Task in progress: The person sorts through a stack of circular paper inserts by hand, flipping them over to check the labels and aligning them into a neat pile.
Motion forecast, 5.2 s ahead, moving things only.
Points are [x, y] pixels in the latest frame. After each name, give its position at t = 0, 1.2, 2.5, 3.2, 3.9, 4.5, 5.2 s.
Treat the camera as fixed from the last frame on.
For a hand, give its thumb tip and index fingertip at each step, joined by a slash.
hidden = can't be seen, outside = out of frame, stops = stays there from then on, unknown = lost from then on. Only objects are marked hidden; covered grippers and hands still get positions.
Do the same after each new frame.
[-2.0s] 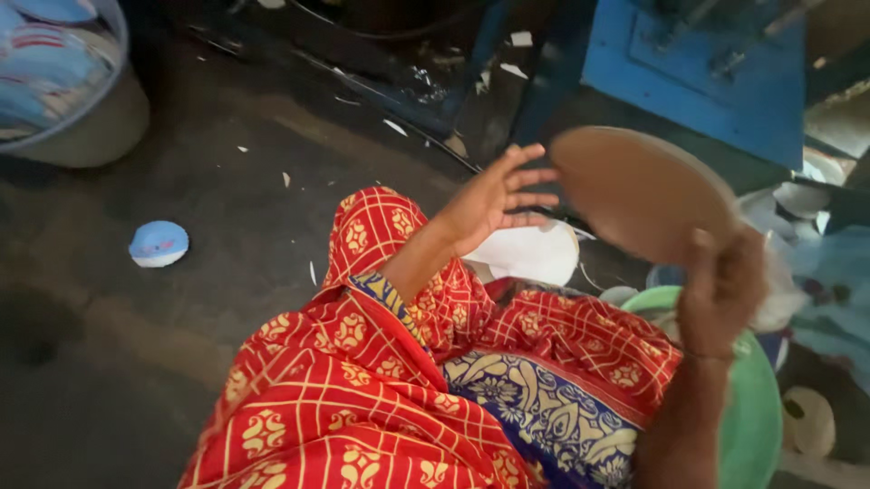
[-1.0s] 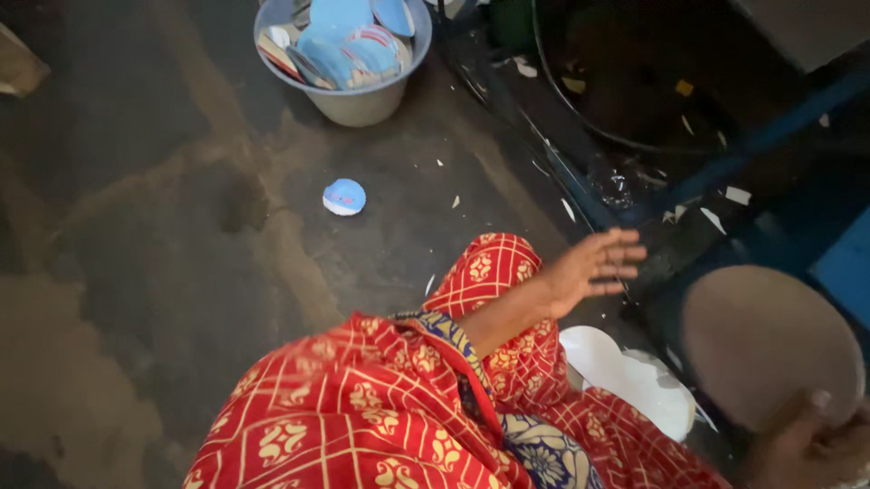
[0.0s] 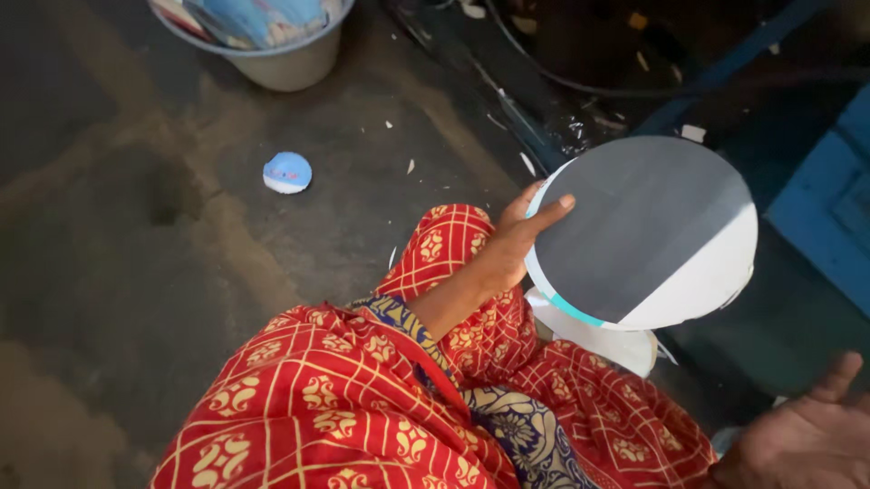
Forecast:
stack of round printed paper inserts: [642, 232] [676, 284] [660, 257] [676, 297] [661, 285] [664, 271] [689, 254]
left hand: [564, 198]/[567, 179] [616, 252]/[605, 210] [617, 219]/[613, 205] [617, 247]/[614, 233] [603, 230]/[611, 205] [619, 245]/[610, 217] [610, 215]/[623, 201]
right hand: outside [808, 339]/[791, 291] [766, 324]/[762, 323] [737, 316]/[731, 315] [713, 325]/[730, 315] [710, 320]/[737, 302] [738, 329]/[766, 306]

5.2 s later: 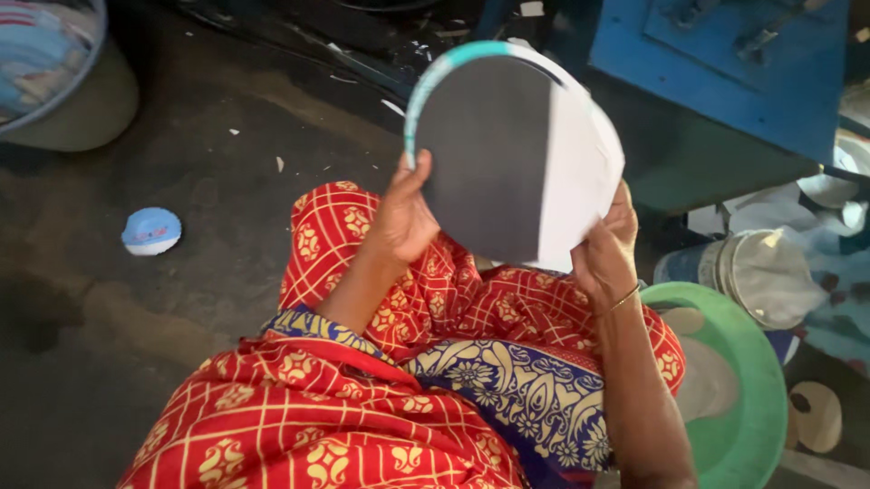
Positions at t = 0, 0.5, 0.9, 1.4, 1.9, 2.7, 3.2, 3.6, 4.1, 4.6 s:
stack of round printed paper inserts: [511, 153] [427, 127] [463, 152] [469, 184] [509, 202] [516, 201] [516, 193] [478, 156] [513, 175] [531, 192]
white paper disc with teal stripe and GLOBAL text: hidden [663, 126] [640, 143] [527, 173] [521, 193] [523, 190] [534, 175] [618, 145] [627, 154] hidden
left hand: [424, 153]/[436, 132] [367, 145]/[360, 131] [417, 154]/[406, 133] [431, 156]/[429, 144] [451, 170]/[468, 160] [434, 164]/[469, 172] [454, 175]/[468, 169] [428, 157]/[438, 146] [450, 169]/[450, 151] [467, 187]/[468, 181]
right hand: [579, 197]/[592, 166] [685, 181]/[700, 159] [674, 189]/[684, 174] [585, 181]/[594, 170] [575, 189]/[599, 162] [590, 186]/[600, 175] [602, 183]/[616, 173] [677, 180]/[701, 168] [652, 183]/[655, 158] [609, 174]/[601, 171]

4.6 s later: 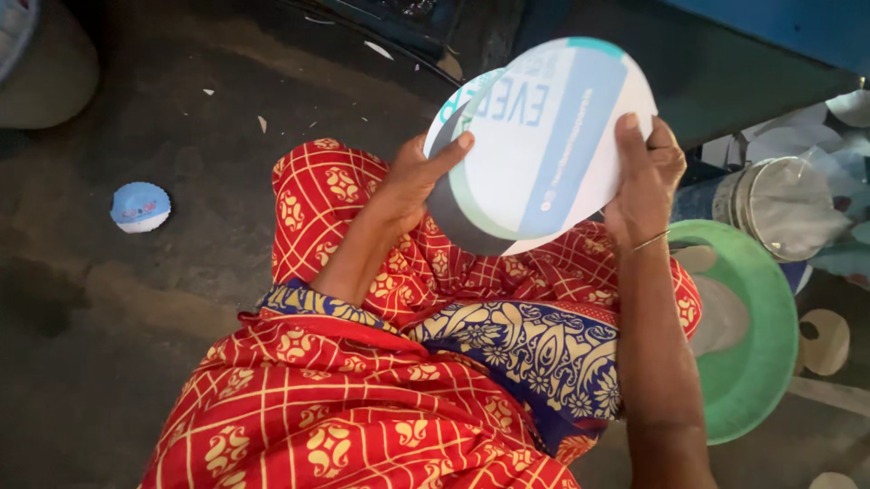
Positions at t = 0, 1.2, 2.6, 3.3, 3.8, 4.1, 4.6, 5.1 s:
stack of round printed paper inserts: [540, 144] [534, 129] [545, 148] [540, 136] [535, 142] [529, 134] [483, 107] [511, 123]
white paper disc with teal stripe and GLOBAL text: hidden hidden [606, 113] [606, 97] [611, 111] [622, 114] [567, 133] [523, 150]
left hand: [468, 141]/[470, 134] [438, 113]/[440, 103] [465, 134]/[466, 126] [458, 127]/[458, 116] [453, 123]/[454, 113] [445, 119]/[449, 106] [437, 109]/[436, 101] [437, 112]/[445, 106]
right hand: [628, 119]/[619, 116] [645, 132]/[676, 97] [648, 121]/[651, 121] [651, 123]/[645, 108] [648, 136]/[682, 81] [679, 134]/[706, 98] [655, 131]/[686, 96] [589, 143]/[619, 121]

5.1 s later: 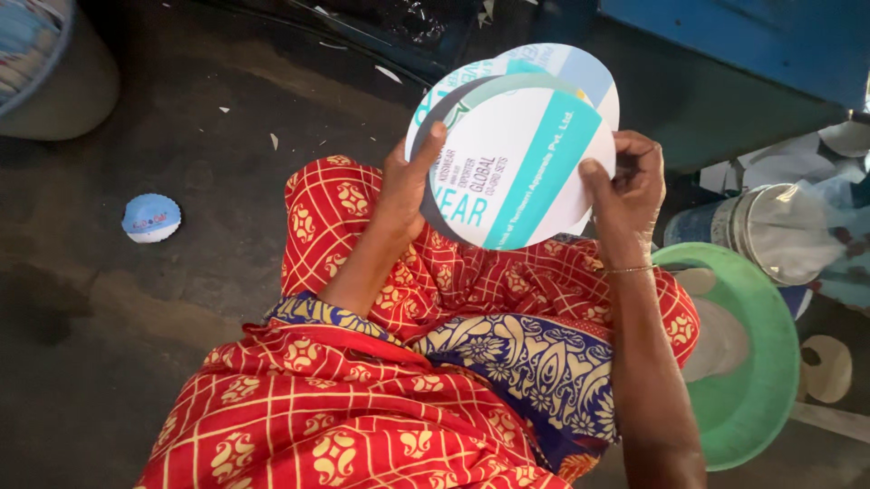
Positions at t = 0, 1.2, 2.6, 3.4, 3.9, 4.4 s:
stack of round printed paper inserts: [511, 143] [460, 101] [549, 147] [522, 145] [515, 136] [522, 151]
white paper disc with teal stripe and GLOBAL text: [523, 168] [684, 100] hidden hidden hidden hidden
left hand: [441, 133]/[448, 127] [372, 115]/[393, 104] [470, 146]/[444, 115] [412, 120]/[416, 117] [406, 122]/[413, 117] [420, 121]/[422, 117]
right hand: [586, 162]/[615, 142] [722, 149]/[733, 140] [596, 173]/[604, 152] [635, 160]/[618, 149] [605, 169]/[634, 141] [594, 170]/[596, 151]

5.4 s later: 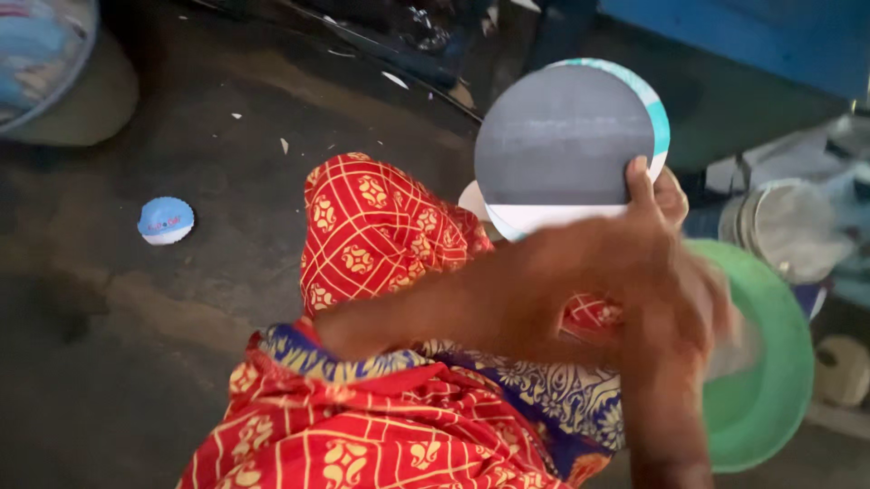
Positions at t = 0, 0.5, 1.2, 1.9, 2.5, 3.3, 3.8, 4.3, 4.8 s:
stack of round printed paper inserts: [571, 149] [596, 180] [603, 185] [565, 168] [547, 151] [555, 163] [558, 165] [560, 174] [588, 151]
left hand: [691, 300]/[708, 232] [588, 292]/[704, 294] [580, 419]/[656, 368] [504, 147]/[490, 133] [444, 117]/[445, 113] [466, 127]/[458, 118] [470, 133]/[463, 124] [478, 135]/[474, 126] [430, 115]/[438, 106]
right hand: [640, 174]/[634, 161] [669, 183]/[651, 177] [681, 190]/[666, 180] [666, 190]/[636, 186] [684, 193]/[662, 188] [641, 195]/[650, 185] [638, 199]/[633, 179] [638, 195]/[636, 187] [696, 191]/[689, 188]

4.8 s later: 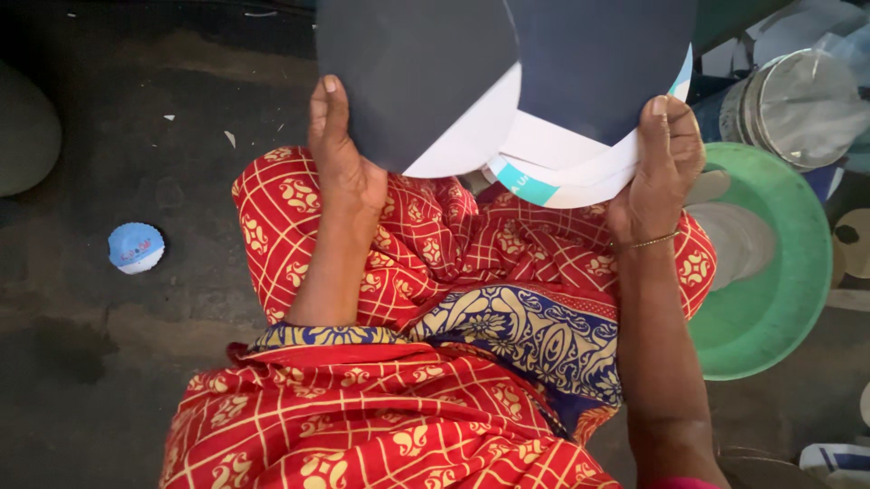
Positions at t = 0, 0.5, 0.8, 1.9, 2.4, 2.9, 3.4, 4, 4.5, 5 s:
stack of round printed paper inserts: [523, 84] [501, 88] [478, 103] [488, 118] [468, 96] [585, 72] [522, 103] [508, 108] [506, 105] [507, 76]
left hand: [331, 83]/[342, 68] [318, 81]/[327, 83] [362, 79]/[371, 74] [406, 86]/[387, 60] [337, 74]/[348, 62] [259, 90]/[257, 96] [406, 88]/[411, 64] [424, 100]/[420, 93] [401, 89]/[401, 76] [386, 88]/[369, 66]
right hand: [658, 105]/[650, 102] [629, 106]/[626, 106] [576, 115]/[574, 114] [570, 122]/[565, 121] [594, 116]/[580, 105] [638, 101]/[718, 49] [607, 105]/[636, 66] [628, 102]/[611, 74] [630, 102]/[611, 92] [666, 98]/[683, 77]

